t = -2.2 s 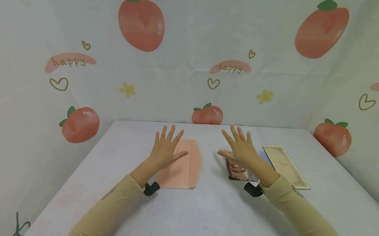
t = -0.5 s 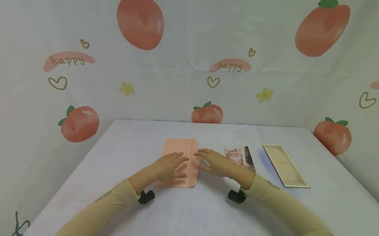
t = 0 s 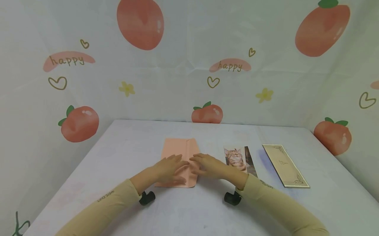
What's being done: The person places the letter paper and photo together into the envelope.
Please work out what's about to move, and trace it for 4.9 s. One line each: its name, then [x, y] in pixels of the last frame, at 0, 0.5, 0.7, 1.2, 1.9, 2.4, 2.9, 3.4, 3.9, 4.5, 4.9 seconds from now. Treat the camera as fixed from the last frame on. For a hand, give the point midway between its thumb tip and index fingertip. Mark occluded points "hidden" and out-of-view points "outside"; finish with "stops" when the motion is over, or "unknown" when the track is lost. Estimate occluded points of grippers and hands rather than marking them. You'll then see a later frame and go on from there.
right hand: [189, 167] [188, 169] [189, 171] [190, 173] [190, 172] [190, 172] [190, 172] [193, 166] [204, 160] [231, 153] [246, 151]

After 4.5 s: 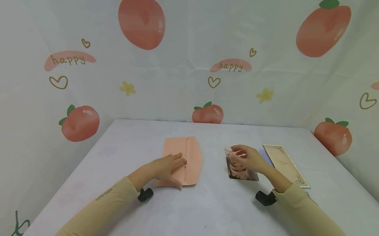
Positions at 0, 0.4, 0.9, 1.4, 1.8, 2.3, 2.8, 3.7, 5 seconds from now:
cat photo: [240, 163] [240, 163] [241, 163] [241, 163] [241, 162] [240, 161] [240, 159] [237, 154] [225, 155]
right hand: [231, 153] [246, 152] [251, 157] [251, 159] [251, 160] [250, 156] [251, 151] [247, 146] [235, 146]

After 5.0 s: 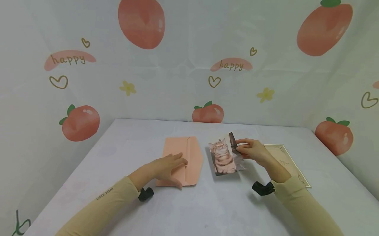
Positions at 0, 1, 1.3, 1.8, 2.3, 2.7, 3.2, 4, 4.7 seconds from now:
cat photo: [225, 155] [214, 156] [211, 156] [208, 156] [204, 158] [202, 158] [199, 158] [196, 158] [193, 158]
right hand: [235, 146] [223, 147] [220, 147] [217, 147] [213, 148] [210, 149] [207, 150] [204, 149] [200, 152]

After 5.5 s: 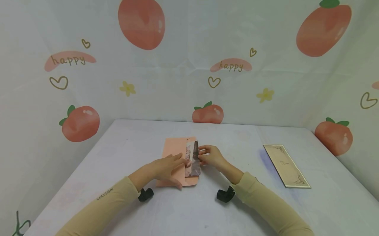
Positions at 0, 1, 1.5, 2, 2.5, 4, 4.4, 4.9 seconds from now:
right hand: [196, 153] [194, 154] [192, 154] [190, 155] [188, 155] [185, 156] [187, 155] [192, 156]

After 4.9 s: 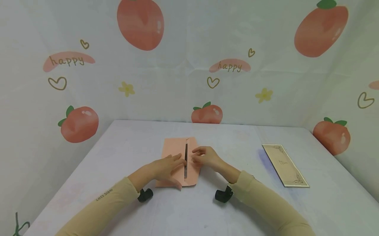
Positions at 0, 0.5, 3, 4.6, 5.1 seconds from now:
right hand: [191, 156] [203, 156] [290, 157] unknown

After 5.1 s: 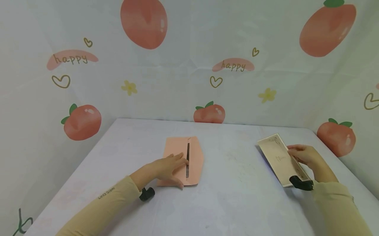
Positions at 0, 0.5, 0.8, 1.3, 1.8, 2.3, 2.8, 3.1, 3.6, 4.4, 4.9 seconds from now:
cream letter paper with ornate border: hidden [276, 155] [272, 152] [266, 150] [260, 148] [253, 147] [245, 146] [242, 147] [236, 148] [225, 150] [219, 151]

